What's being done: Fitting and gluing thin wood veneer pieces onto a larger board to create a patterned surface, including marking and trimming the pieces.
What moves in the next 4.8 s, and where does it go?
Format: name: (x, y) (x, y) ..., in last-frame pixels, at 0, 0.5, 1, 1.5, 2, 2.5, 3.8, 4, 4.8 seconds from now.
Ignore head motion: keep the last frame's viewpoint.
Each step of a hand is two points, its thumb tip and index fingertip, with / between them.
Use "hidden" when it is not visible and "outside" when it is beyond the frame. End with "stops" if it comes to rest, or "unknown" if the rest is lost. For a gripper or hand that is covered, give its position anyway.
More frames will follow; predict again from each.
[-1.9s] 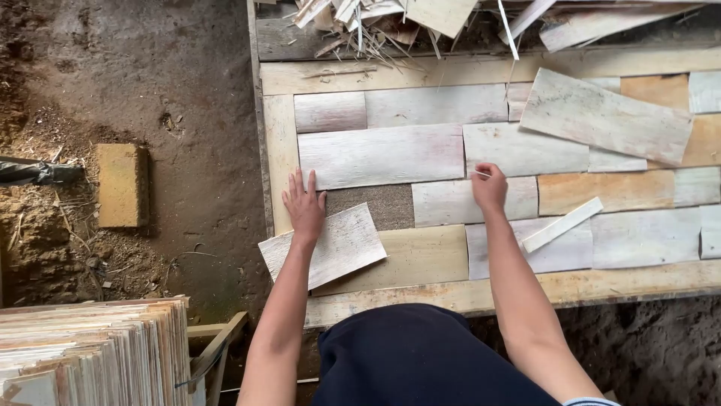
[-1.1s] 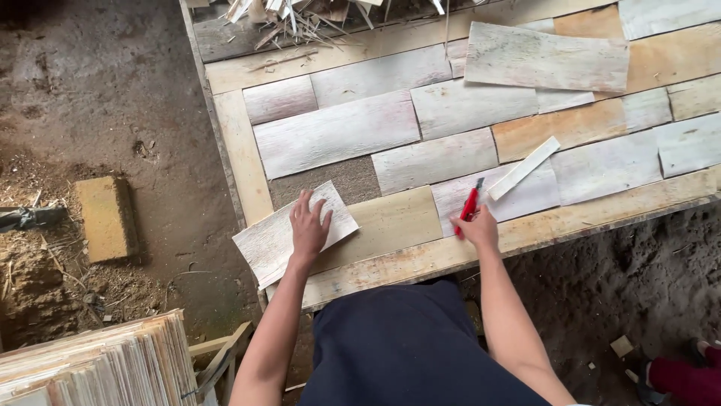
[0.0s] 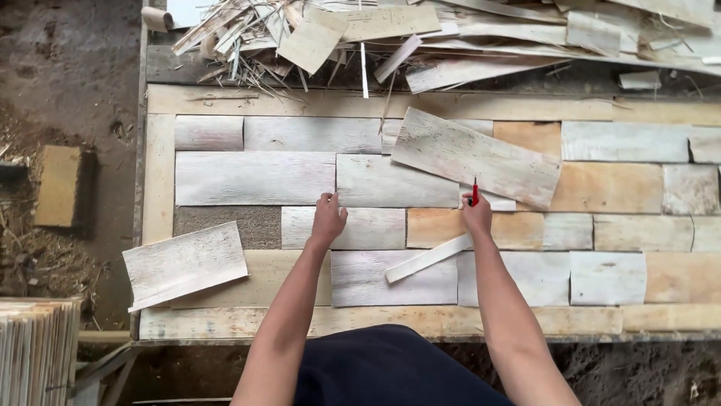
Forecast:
red utility knife: (474, 194) (467, 190) (467, 188) (466, 190) (422, 218) (418, 221) (421, 254) (429, 255) (470, 271)
short narrow veneer strip: (429, 258) (429, 258) (429, 258) (429, 258) (429, 258) (429, 258) (430, 258) (438, 258) (478, 243)
left hand: (344, 210)/(337, 194) (341, 201)/(336, 186) (339, 200)/(335, 184) (327, 201)/(324, 186) (283, 238)/(278, 223) (289, 241)/(284, 227) (322, 254)/(323, 250) (333, 262)/(330, 257) (336, 275)/(331, 261)
right hand: (464, 199)/(462, 197) (454, 198)/(458, 195) (453, 196)/(457, 192) (449, 194)/(453, 198) (410, 230)/(411, 228) (406, 232)/(406, 231) (421, 274)/(418, 255) (426, 272)/(426, 253) (455, 280)/(458, 278)

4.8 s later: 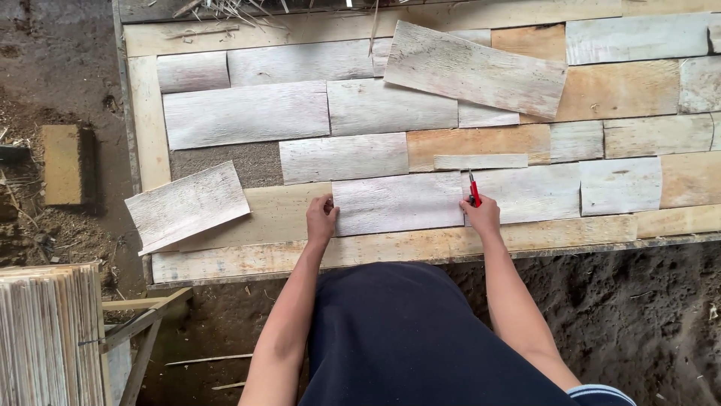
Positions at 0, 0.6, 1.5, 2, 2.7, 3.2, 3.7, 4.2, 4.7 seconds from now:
red utility knife: (474, 192) (475, 190) (490, 152) (504, 189) (319, 187) (275, 188) (273, 189) (292, 166) (307, 168)
whitish rectangular veneer sheet: (188, 206) (188, 206) (188, 206) (185, 202) (168, 183) (208, 158) (177, 129) (208, 150) (260, 202)
short narrow veneer strip: (481, 161) (481, 161) (480, 158) (506, 171) stops
left hand: (338, 209)/(332, 196) (339, 208)/(331, 195) (291, 213)/(294, 210) (215, 231)/(205, 203) (137, 186)/(143, 175) (168, 176)/(150, 141) (170, 161)/(154, 150) (175, 218)/(172, 202) (236, 204)/(229, 184)
right hand: (460, 203)/(463, 201) (462, 204)/(463, 200) (486, 170)/(491, 152) (488, 196)/(498, 193) (293, 185)/(296, 180) (248, 195)/(257, 185) (253, 175)/(254, 173) (265, 164)/(280, 169) (282, 166)/(298, 154)

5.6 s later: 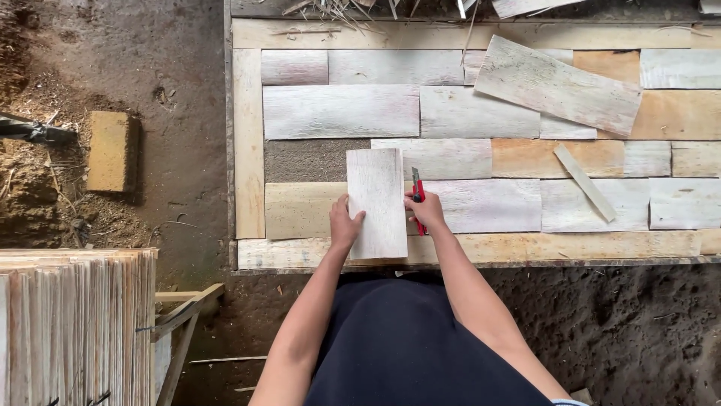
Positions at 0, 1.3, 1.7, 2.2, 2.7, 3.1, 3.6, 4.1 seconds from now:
red utility knife: (418, 198) (394, 162) (390, 163) (390, 162) (390, 170) (391, 190) (390, 194) (391, 204)
left hand: (365, 213)/(347, 195) (377, 211)/(382, 166) (371, 189)/(383, 165) (370, 191)/(383, 165) (378, 210)/(382, 166) (373, 196)/(383, 166) (379, 223)/(381, 188) (378, 221)/(382, 189)
right hand: (403, 201)/(406, 194) (386, 171)/(394, 175) (385, 170)/(393, 173) (384, 171)/(394, 171) (386, 179)/(394, 180) (385, 198)/(394, 199) (385, 204)/(394, 202) (386, 215)/(394, 212)

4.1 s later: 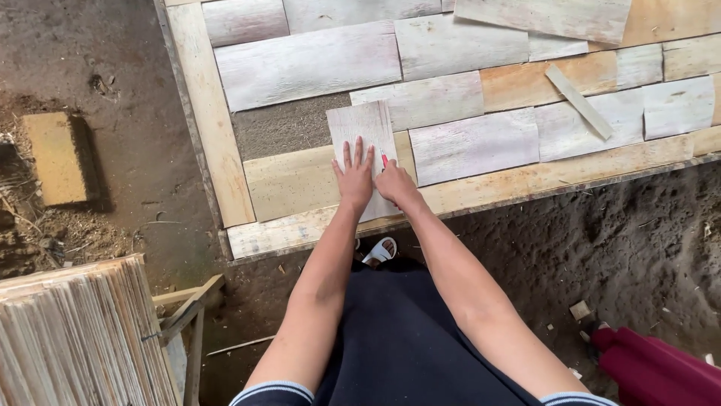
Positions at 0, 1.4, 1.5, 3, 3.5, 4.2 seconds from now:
red utility knife: (385, 162) (393, 197) (393, 199) (404, 234) (453, 175) (468, 181)
left hand: (373, 183)/(371, 148) (379, 198)/(376, 163) (380, 198)/(376, 163) (381, 197)/(376, 161) (380, 197)/(372, 162) (361, 178)/(341, 159)
right hand: (382, 175)/(390, 170) (387, 209)/(396, 202) (388, 211)/(396, 204) (397, 245)/(404, 245) (447, 186)/(457, 179) (396, 183)/(396, 180)

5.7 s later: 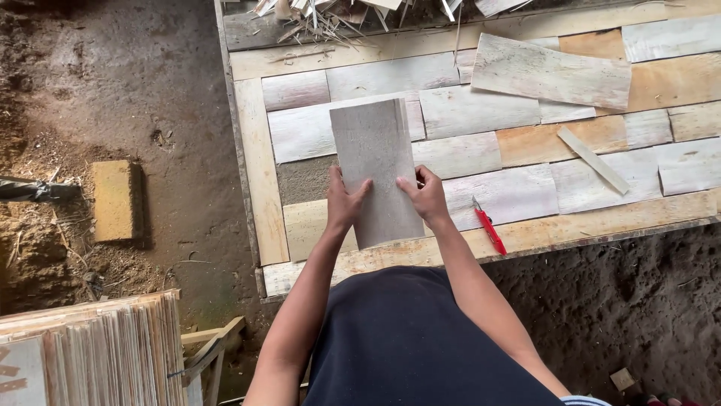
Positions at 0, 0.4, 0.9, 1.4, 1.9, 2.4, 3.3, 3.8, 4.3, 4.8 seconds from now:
red utility knife: (489, 228) (489, 228) (489, 228) (489, 228) (489, 228) (484, 222) (368, 173) (367, 172) (366, 174) (365, 183)
whitish rectangular veneer sheet: (376, 173) (377, 169) (379, 170) (367, 191) (361, 218) stops
left hand: (373, 180)/(350, 172) (374, 175)/(353, 168) (366, 173)/(350, 167) (359, 192)/(342, 188) (356, 226)/(331, 220) (365, 231)/(355, 196) stops
right hand: (394, 179)/(403, 179) (398, 176)/(408, 179) (403, 172)/(404, 169) (399, 199)/(397, 191) (394, 222)/(393, 215) (472, 239)/(488, 223) (368, 183)/(375, 185) (367, 183)/(373, 186) (365, 181)/(372, 190) (364, 194)/(372, 196)

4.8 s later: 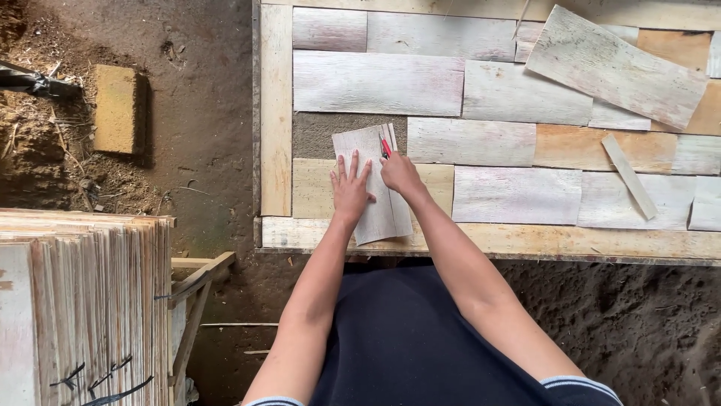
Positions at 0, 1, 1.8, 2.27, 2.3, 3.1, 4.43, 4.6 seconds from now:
red utility knife: (385, 149) (398, 222) (404, 235) (425, 250) (434, 247) (501, 217) (501, 217) hidden
long thin white veneer strip: hidden hidden hidden hidden hidden (397, 172) (521, 117) (524, 114)
left hand: (375, 201)/(370, 162) (374, 196)/(370, 159) (375, 196)/(371, 159) (375, 195)/(371, 159) (375, 195)/(371, 158) (372, 207)/(370, 175) (362, 193)/(355, 173) (341, 177)/(340, 164)
right hand: (381, 160)/(389, 163) (393, 235)/(402, 236) (397, 246)/(405, 250) (418, 259)/(424, 267) (423, 255)/(428, 262) (397, 209)/(405, 205) (532, 177)/(554, 174) (483, 196)/(484, 194)

